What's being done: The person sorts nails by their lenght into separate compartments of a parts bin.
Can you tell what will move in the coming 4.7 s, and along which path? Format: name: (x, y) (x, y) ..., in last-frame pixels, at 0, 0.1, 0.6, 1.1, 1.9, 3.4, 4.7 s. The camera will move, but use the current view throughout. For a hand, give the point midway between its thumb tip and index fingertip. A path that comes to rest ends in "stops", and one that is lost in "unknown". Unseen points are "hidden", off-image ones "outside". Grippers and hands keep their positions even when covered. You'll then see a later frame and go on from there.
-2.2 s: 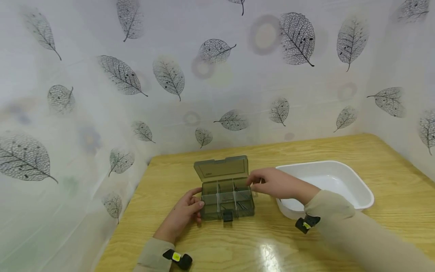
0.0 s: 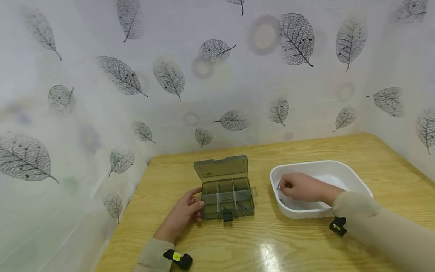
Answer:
small metal nail: (279, 187) (278, 189) (258, 181) (227, 182) (205, 183) hidden hidden
right hand: (283, 192) (280, 189) (258, 181) (227, 182) (208, 182) (265, 180) (282, 200)

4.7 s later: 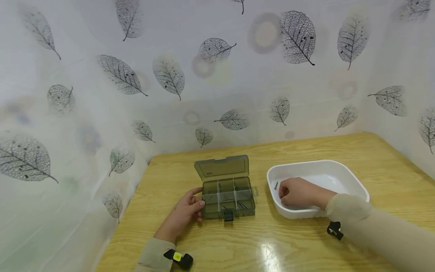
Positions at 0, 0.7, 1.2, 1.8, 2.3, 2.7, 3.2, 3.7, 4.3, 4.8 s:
small metal nail: hidden (287, 194) (272, 183) (245, 187) (223, 191) (212, 196) hidden hidden hidden hidden
right hand: (283, 200) (290, 196) (272, 185) (245, 186) (223, 193) (212, 196) (212, 196) (232, 189) (265, 178) (277, 186)

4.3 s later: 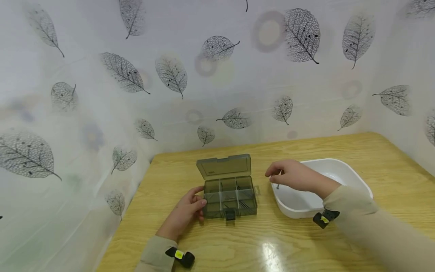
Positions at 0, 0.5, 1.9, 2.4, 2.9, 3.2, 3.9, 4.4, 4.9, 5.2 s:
small metal nail: (278, 186) (278, 186) (283, 187) (275, 179) (246, 187) (233, 186) hidden hidden hidden hidden
left hand: (205, 194) (205, 194) (205, 194) (205, 194) (205, 194) (205, 194) (205, 193) (197, 178) (203, 165) (206, 172)
right hand: (267, 178) (280, 185) (283, 189) (275, 179) (246, 186) (232, 186) (235, 183) (253, 168) (246, 161) (245, 167)

